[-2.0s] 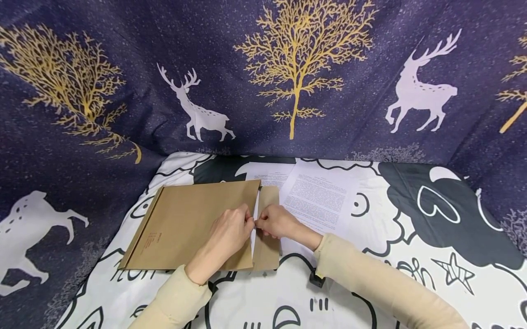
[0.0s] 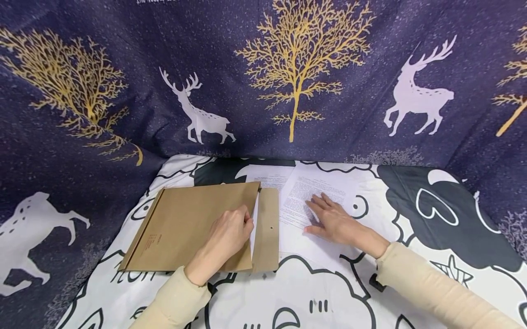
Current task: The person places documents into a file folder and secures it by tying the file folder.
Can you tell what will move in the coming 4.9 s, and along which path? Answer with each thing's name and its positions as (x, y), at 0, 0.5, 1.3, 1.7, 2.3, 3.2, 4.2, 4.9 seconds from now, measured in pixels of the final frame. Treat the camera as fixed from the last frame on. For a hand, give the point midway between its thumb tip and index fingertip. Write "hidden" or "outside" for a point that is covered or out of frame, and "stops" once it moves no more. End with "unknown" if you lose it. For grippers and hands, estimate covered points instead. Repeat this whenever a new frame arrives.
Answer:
white printed sheet: (314, 209) (314, 209) (314, 209) (314, 209) (314, 205) (334, 196) (349, 169) (329, 213)
right hand: (306, 216) (325, 199) (326, 180) (326, 181) (331, 179) (362, 180) (392, 176) (373, 206)

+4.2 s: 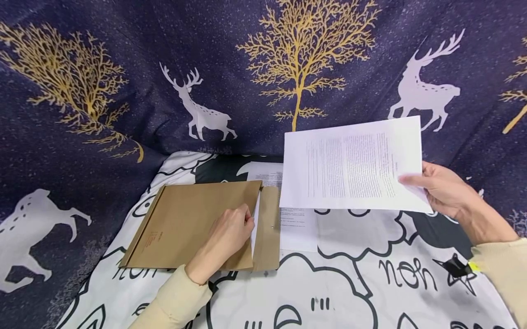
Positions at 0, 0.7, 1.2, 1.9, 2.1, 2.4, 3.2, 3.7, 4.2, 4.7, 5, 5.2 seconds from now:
white printed sheet: (353, 167) (332, 212) (323, 208) (312, 210) (307, 215) (300, 223) (291, 224) (287, 225) (280, 225) (274, 226) (270, 226) (268, 226)
right hand: (396, 174) (376, 204) (363, 201) (349, 204) (346, 208) (342, 215) (325, 226) (318, 229) (303, 231) (293, 232) (284, 232) (280, 233)

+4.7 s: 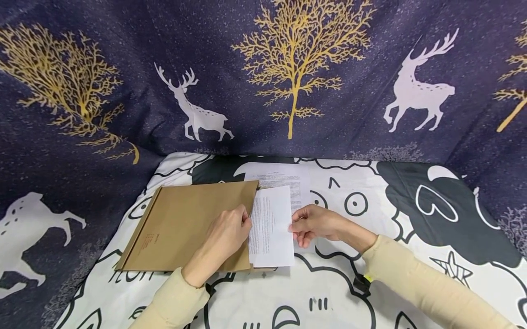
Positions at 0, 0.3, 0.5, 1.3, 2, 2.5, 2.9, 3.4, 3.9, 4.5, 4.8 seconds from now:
white printed sheet: (271, 227) (267, 227) (265, 227) (257, 226) (253, 225) stops
right hand: (291, 232) (282, 233) (277, 233) (260, 231) (253, 232) (253, 232) (256, 232) (263, 229) (273, 229) (282, 218) (285, 212)

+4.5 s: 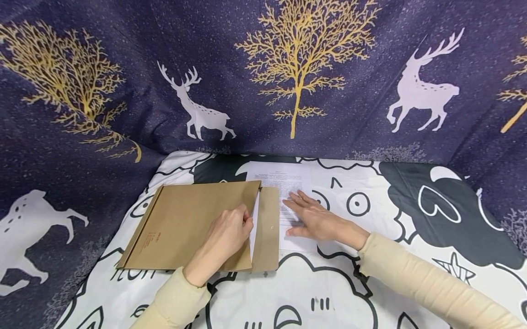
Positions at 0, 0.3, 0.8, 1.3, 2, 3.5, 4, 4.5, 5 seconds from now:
white printed sheet: (283, 201) (283, 201) (283, 201) (283, 201) (283, 201) (289, 198) (310, 198) (338, 181) (365, 152)
right hand: (285, 217) (287, 212) (290, 186) (285, 173) (276, 172) (312, 183) (343, 190) (376, 178) (407, 157)

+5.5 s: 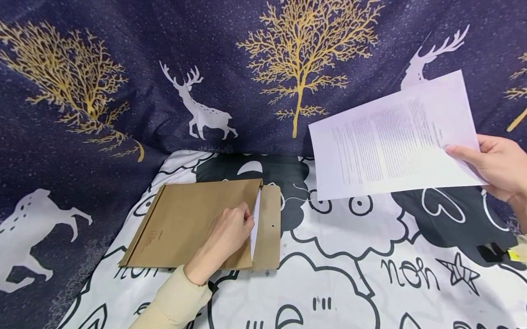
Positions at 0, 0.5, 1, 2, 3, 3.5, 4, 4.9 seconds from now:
white printed sheet: (393, 142) (370, 170) (342, 198) (313, 204) (298, 223) (290, 223) (283, 224) (268, 223)
right hand: (444, 144) (423, 169) (387, 189) (356, 195) (342, 227) (330, 233) (313, 232) (281, 233)

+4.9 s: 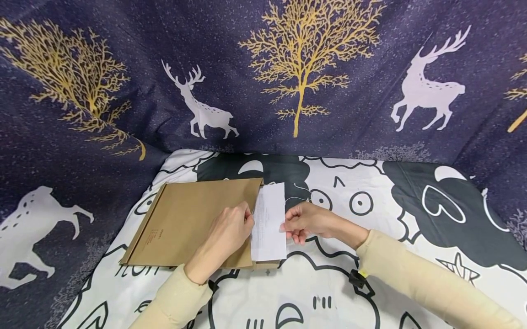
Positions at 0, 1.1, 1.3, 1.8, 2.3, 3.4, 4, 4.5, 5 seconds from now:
white printed sheet: (269, 222) (256, 222) (255, 222) (255, 221) (255, 221) (255, 221) (255, 221) hidden hidden
left hand: (247, 221) (247, 220) (247, 219) (247, 219) (246, 219) (246, 218) (251, 221) (254, 229) (256, 230)
right hand: (282, 232) (256, 232) (255, 232) (263, 217) (282, 183) (269, 220) (274, 235) stops

